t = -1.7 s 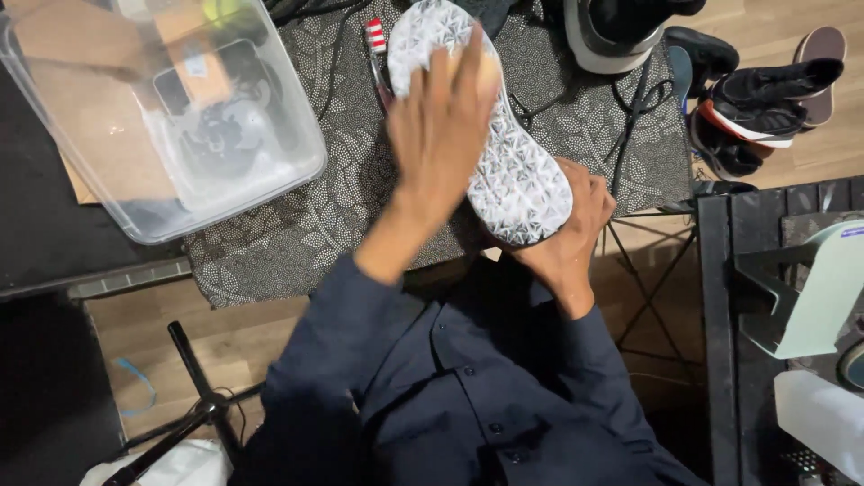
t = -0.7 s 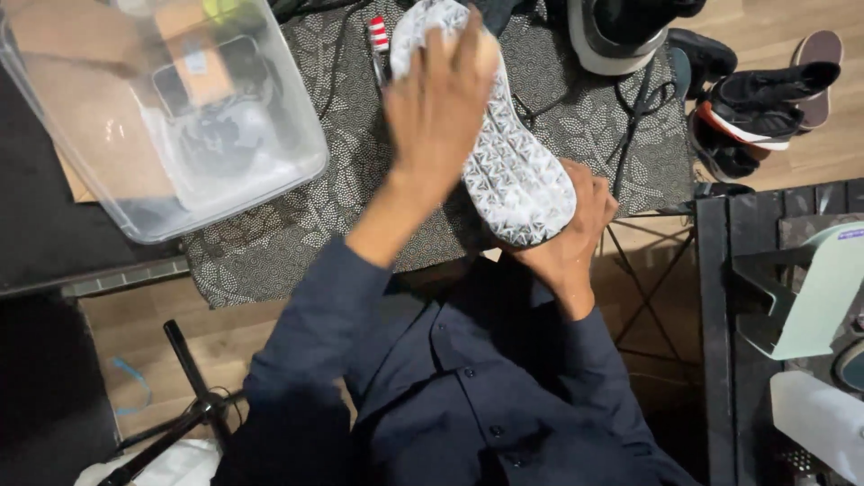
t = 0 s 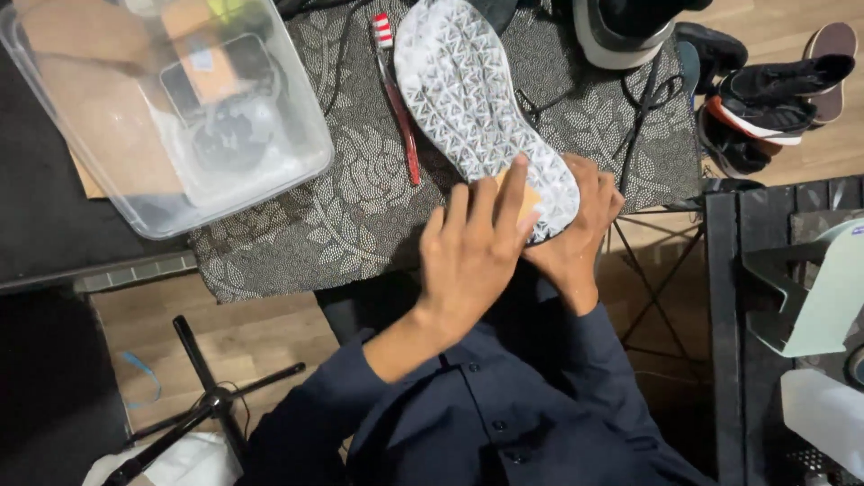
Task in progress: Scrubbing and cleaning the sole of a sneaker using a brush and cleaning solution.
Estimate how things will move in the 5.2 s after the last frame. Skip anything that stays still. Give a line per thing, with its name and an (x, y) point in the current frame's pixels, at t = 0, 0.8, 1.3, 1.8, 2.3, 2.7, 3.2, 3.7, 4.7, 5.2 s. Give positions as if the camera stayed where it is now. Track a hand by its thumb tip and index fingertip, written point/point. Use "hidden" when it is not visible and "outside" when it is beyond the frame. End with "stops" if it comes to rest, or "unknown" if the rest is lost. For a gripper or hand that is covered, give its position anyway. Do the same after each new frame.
wooden scrub brush: (514, 197) (511, 107) (492, 62) (536, 162) (466, 24) (558, 233) (462, 26) (539, 169) (472, 26) (490, 103)
left hand: (539, 210)/(518, 157) (532, 106)/(510, 58) (509, 59)/(497, 9) (554, 168)/(546, 110) (499, 30)/outside (588, 228)/(580, 189) (490, 28)/outside (555, 182)/(563, 154) (502, 36)/outside (491, 97)/(511, 69)
right hand: (515, 210)/(556, 166) (508, 214)/(555, 161) (501, 220)/(554, 160) (522, 202)/(555, 162) (492, 221)/(555, 166) (551, 182)/(561, 162) (496, 219)/(552, 162) (509, 206)/(556, 168) (502, 217)/(552, 165) (501, 212)/(553, 160)

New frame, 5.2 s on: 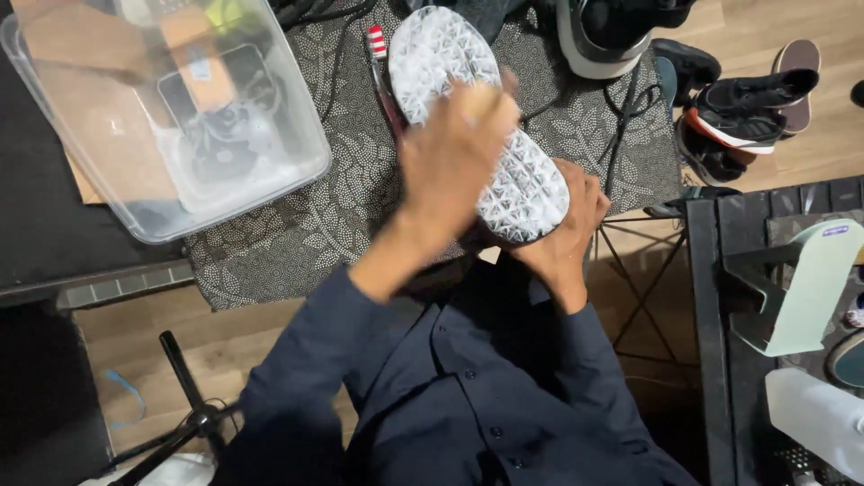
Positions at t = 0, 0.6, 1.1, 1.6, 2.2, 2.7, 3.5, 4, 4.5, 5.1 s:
wooden scrub brush: (486, 108) (512, 121) (511, 159) (395, 216) (321, 222) stops
grey and yellow cloth: (482, 12) (482, 12) (482, 12) (482, 12) (482, 12) (482, 12) hidden hidden (378, 46) (432, 65)
left hand: (485, 104)/(504, 78) (505, 130)/(528, 86) (521, 182)/(535, 147) (351, 181)/(420, 156) (323, 218)/(283, 193) (442, 206)/(435, 159) unknown
right hand: (496, 215)/(544, 165) (497, 219)/(545, 165) (492, 231)/(545, 174) (482, 227)/(545, 172) (475, 229)/(543, 170) (473, 236)/(541, 172) (481, 237)/(546, 173) (479, 232)/(544, 174) (492, 223)/(545, 169) (488, 218)/(539, 168)

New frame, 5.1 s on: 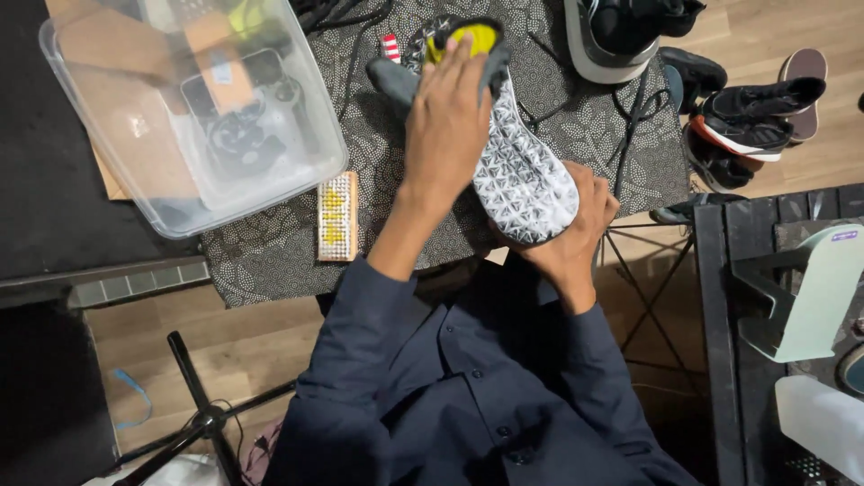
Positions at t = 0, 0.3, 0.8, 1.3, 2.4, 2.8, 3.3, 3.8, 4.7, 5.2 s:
grey and yellow cloth: (445, 65) (492, 141) (408, 76) (406, 80) (529, 200) (514, 111) (466, 36) (541, 155) (443, 84) (513, 183)
left hand: (488, 89)/(485, 51) (527, 169)/(530, 138) (483, 20)/outside (477, 67)/(458, 28) (578, 242)/(584, 219) (542, 111)/(534, 97) (512, 32)/outside (547, 150)/(529, 145) (493, 120)/(430, 38) (528, 245)/(544, 203)
right hand: (498, 217)/(548, 168) (503, 217)/(555, 170) (504, 217)/(553, 164) (496, 217)/(553, 165) (533, 191)/(557, 171) (507, 215)/(556, 165) (508, 215)/(553, 167) (505, 222)/(556, 179) (501, 217)/(554, 166) (534, 193)/(562, 174)

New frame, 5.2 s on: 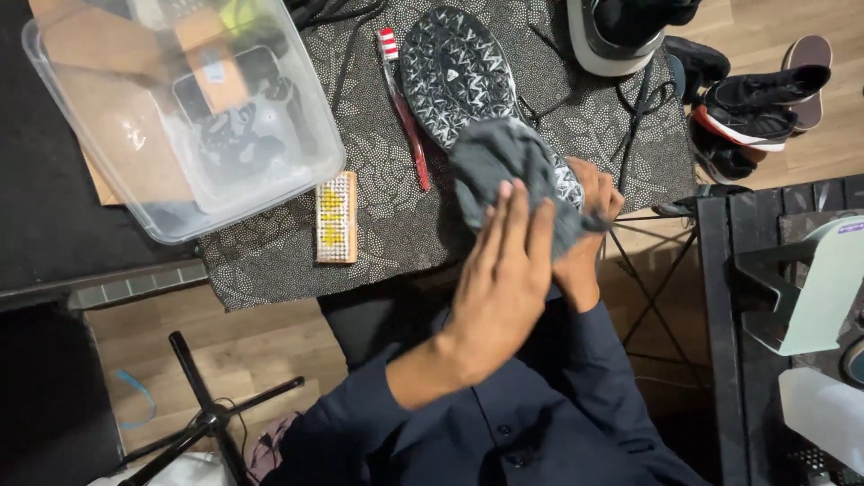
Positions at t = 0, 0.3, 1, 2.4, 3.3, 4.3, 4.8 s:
grey and yellow cloth: (516, 182) (547, 165) (513, 100) (451, 123) (503, 11) stops
red toothbrush: (402, 109) (402, 109) (402, 109) (402, 109) (402, 109) (390, 135) (236, 197)
left hand: (531, 246)/(547, 203) (544, 176)/(541, 137) (543, 141)/(545, 121) (472, 164)/(471, 124) (545, 4)/outside (398, 184)/(409, 197) (216, 234)/(222, 205)
right hand: (536, 191)/(565, 171) (544, 196)/(567, 174) (502, 217)/(558, 179) (500, 216)/(555, 166) (500, 219)/(555, 168) (490, 205)/(561, 158) (492, 204)/(566, 160)

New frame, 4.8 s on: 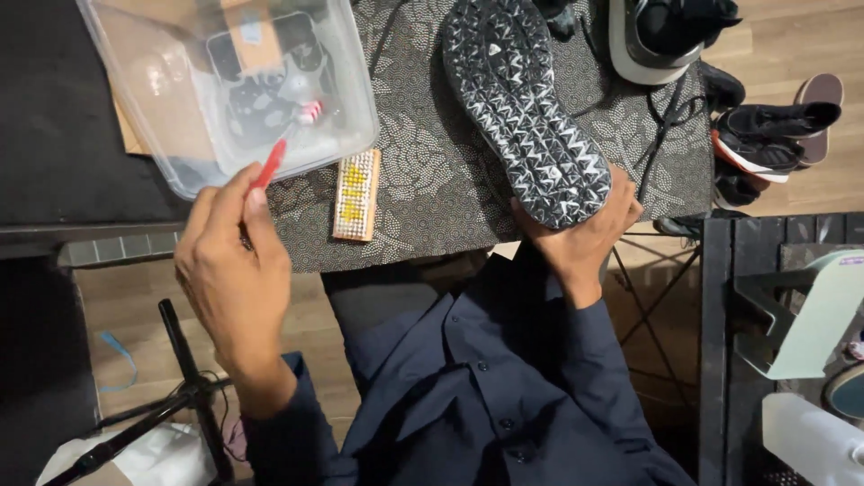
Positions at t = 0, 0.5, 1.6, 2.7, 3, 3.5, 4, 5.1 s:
red toothbrush: (277, 159) (313, 159) (297, 171) (313, 160) (368, 143) (379, 165) (428, 173) (613, 150)
left hand: (250, 195)/(259, 167) (304, 176)/(316, 159) (313, 189)/(316, 175) (343, 189)/(353, 185) (418, 211)/(412, 190) (467, 231)/(451, 205) (531, 253)/(511, 216) (564, 249)/(504, 189)
right hand: (517, 200)/(597, 164) (518, 200)/(596, 165) (517, 199)/(598, 163) (516, 210)/(602, 155) (541, 239)/(627, 143) (578, 237)/(626, 150) (627, 213)/(664, 149) (615, 175)/(601, 176)

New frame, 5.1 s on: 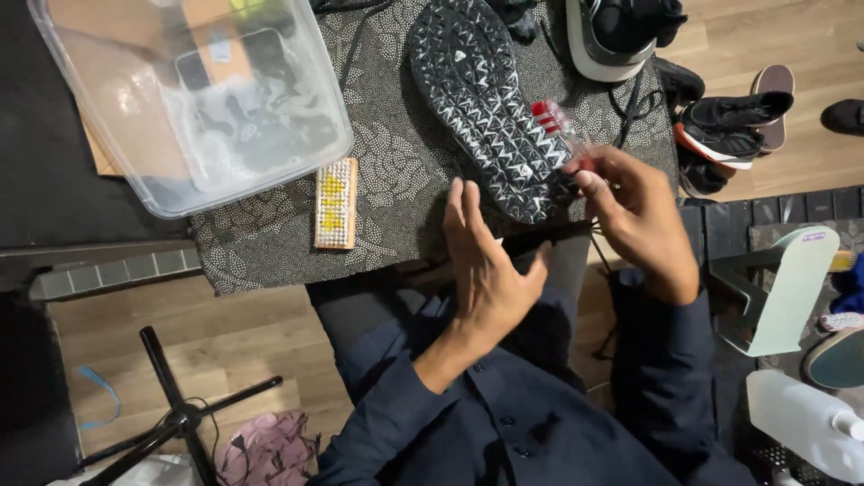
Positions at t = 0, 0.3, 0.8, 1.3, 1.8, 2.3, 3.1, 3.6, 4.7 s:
sneaker with patterned black sole: (490, 111) (485, 117) (444, 138) (458, 160) (484, 158) (496, 154) (496, 159) (494, 153) (489, 150)
red toothbrush: (572, 146) (574, 150) (505, 205) (523, 190) (535, 179) (465, 223) (534, 168) (455, 218) (478, 196)
left hand: (541, 244)/(478, 190) (544, 245)/(454, 183) (500, 240)/(387, 173) (432, 259)/(368, 174) (432, 254)/(380, 155) (439, 244)/(404, 142) (459, 234)/(426, 159) (453, 231)/(418, 153) (457, 233)/(416, 150)
right hand: (581, 171)/(569, 172) (576, 180)/(561, 176) (511, 228)/(505, 229) (532, 217)/(520, 197) (542, 218)/(541, 175) (480, 257)/(469, 223) (541, 208)/(535, 165) (476, 249)/(467, 222) (496, 232)/(484, 210)

